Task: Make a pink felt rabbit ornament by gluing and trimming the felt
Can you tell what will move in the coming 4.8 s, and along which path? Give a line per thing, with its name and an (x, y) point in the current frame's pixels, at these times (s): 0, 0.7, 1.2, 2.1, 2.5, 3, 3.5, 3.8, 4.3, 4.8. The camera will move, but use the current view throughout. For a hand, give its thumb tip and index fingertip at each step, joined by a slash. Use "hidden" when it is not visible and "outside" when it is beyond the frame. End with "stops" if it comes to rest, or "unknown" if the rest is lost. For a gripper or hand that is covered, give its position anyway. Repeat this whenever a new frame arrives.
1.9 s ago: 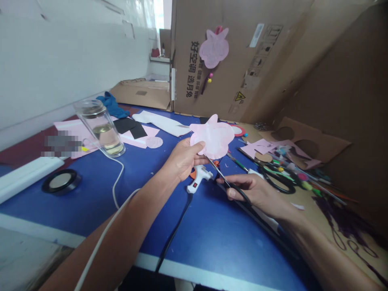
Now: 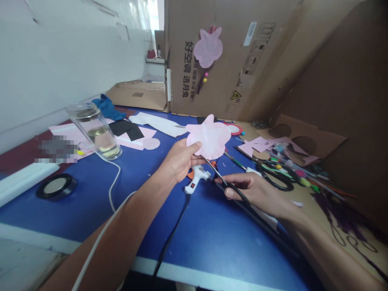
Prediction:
small black-handled scissors: (225, 183) (224, 183) (225, 183) (226, 183) (229, 167) (228, 170) stops
right hand: (222, 192)/(213, 185) (222, 192)/(213, 184) (222, 193)/(214, 185) (224, 194)/(215, 187) (236, 176)/(229, 167) (237, 178)/(229, 167) stops

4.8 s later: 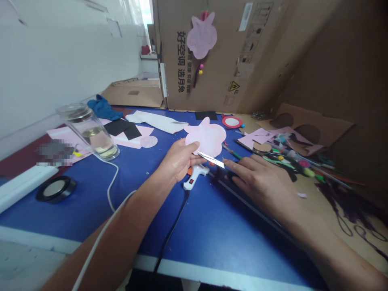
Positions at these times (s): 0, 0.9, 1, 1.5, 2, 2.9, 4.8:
small black-handled scissors: (225, 167) (226, 163) (225, 164) (243, 152) (248, 146) (257, 146) (243, 187)
left hand: (200, 143)/(204, 139) (198, 142)/(202, 138) (198, 141)/(202, 137) (197, 138)/(199, 135) (204, 145)/(203, 134) (205, 140)/(203, 135) (200, 137)/(198, 131)
right hand: (235, 174)/(226, 164) (235, 171)/(227, 160) (235, 172)/(227, 161) (234, 159)/(236, 150) (240, 152)/(236, 146) (253, 152)/(242, 144) (242, 199)/(232, 190)

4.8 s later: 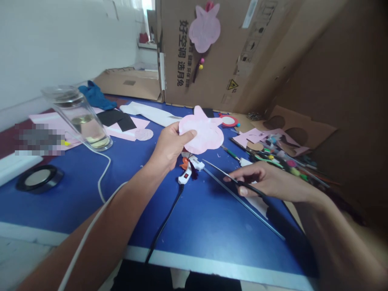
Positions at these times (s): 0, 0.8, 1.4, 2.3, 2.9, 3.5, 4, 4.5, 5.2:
pink felt rabbit cutout: (201, 132) (186, 121) (196, 122) (207, 133) (223, 140) (225, 139) (227, 143) (222, 147) (223, 156)
small black-handled scissors: (236, 182) (221, 161) (223, 163) (225, 164) hidden hidden hidden hidden hidden
left hand: (198, 132)/(196, 125) (185, 126)/(180, 115) (194, 126)/(187, 119) (208, 135)/(202, 125) (222, 147)/(216, 137) (223, 148)/(215, 147) (227, 146)/(218, 147) (224, 143)/(215, 147) (224, 149)/(212, 155)
right hand: (235, 193)/(225, 185) (217, 168)/(213, 164) (217, 169)/(216, 164) (225, 165)/(223, 159) (221, 157)/(224, 165) (224, 155)/(221, 160) (229, 152)/(230, 157) (226, 155)/(225, 160) (236, 148)/(233, 156)

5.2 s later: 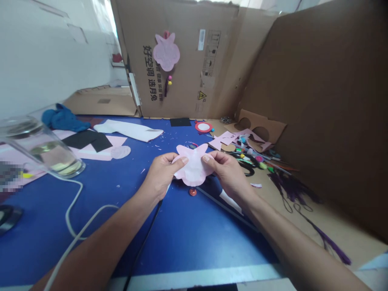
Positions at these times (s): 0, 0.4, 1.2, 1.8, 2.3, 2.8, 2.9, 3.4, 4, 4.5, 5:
pink felt rabbit cutout: (193, 165) (194, 167) (198, 165) (202, 161) (202, 160) (198, 154) (199, 155) (198, 155) (191, 161) (189, 166) (188, 163)
left hand: (192, 159)/(185, 165) (193, 159)/(187, 166) (193, 157)/(185, 166) (195, 157)/(188, 166) (197, 163)/(194, 164) (193, 158)/(191, 160) (194, 159)/(192, 159) (198, 164)/(193, 162) (193, 158)/(189, 157) (192, 157)/(186, 156) (191, 156)/(187, 154)
right hand: (202, 157)/(204, 163) (201, 157)/(204, 165) (205, 155)/(209, 162) (210, 152)/(214, 158) (210, 152)/(213, 158) (204, 157)/(204, 155) (203, 158)/(203, 156) (202, 159)/(202, 155) (196, 164)/(197, 162) (192, 169)/(193, 168) (192, 169)/(194, 169)

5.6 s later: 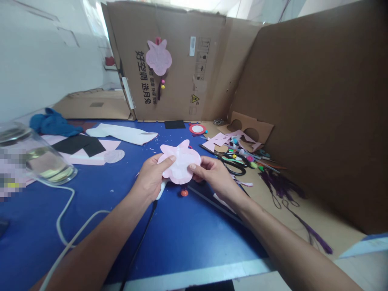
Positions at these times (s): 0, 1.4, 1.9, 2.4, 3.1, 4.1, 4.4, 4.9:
small red ribbon: hidden hidden hidden (237, 132) (237, 125) (223, 140) stops
left hand: (182, 156)/(179, 156) (174, 155)/(174, 153) stops
right hand: (188, 166)/(192, 170) (231, 144)/(227, 145) unknown

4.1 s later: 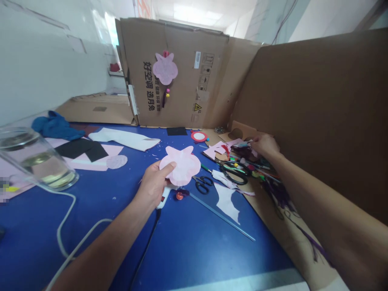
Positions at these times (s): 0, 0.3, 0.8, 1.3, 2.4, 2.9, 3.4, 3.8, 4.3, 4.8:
bunch of tassels with colorful beads: (249, 167) (249, 167) (249, 167) (249, 167) (241, 162) (239, 165) (234, 155) (236, 152) (244, 151) (244, 155)

